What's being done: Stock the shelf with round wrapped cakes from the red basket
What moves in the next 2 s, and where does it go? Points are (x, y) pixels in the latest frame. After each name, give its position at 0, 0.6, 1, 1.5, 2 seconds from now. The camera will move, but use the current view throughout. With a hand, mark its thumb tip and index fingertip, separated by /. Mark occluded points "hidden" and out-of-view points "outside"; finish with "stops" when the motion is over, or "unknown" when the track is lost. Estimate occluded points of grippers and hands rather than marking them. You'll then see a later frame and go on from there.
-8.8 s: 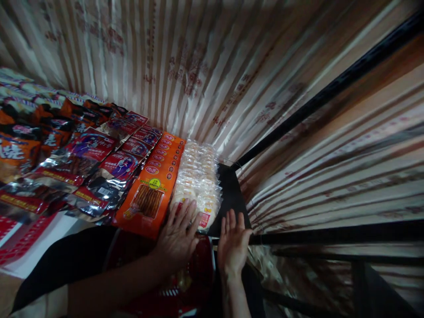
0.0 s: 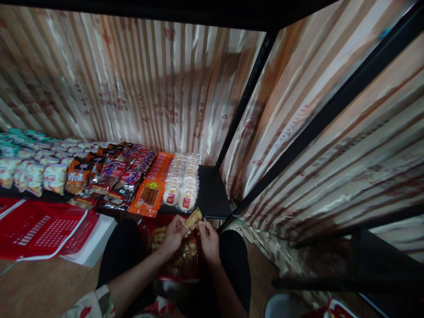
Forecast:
small yellow wrapped cake: (193, 219) (200, 213) (202, 211) (208, 202) (212, 194)
left hand: (190, 226)/(183, 228) (196, 216)/(190, 217) (201, 206)/(195, 208) (206, 194)/(203, 195) (210, 195)/(210, 190)
right hand: (201, 223)/(199, 231) (209, 219)/(207, 210) (206, 216)/(205, 206) (209, 207)/(209, 201) (213, 201)/(214, 195)

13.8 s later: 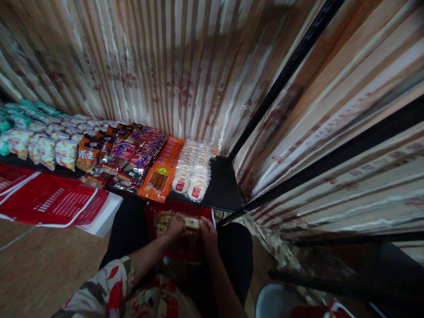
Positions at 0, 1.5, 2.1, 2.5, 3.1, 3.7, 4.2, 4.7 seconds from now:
small yellow wrapped cake: (191, 223) (217, 206) (226, 192) (231, 176) (229, 166) (227, 156) (224, 153) (224, 151)
left hand: (183, 223)/(186, 219) (211, 206)/(212, 204) (223, 187)/(230, 186) (228, 177)/(234, 171) (228, 170)/(227, 164) (232, 164)/(235, 161) unknown
right hand: (201, 221)/(200, 218) (226, 207)/(225, 201) (224, 198)/(226, 194) (226, 187)/(230, 182) (226, 176)/(228, 172) (226, 165)/(226, 162) (225, 161)/(224, 158) (224, 161)/(223, 157)

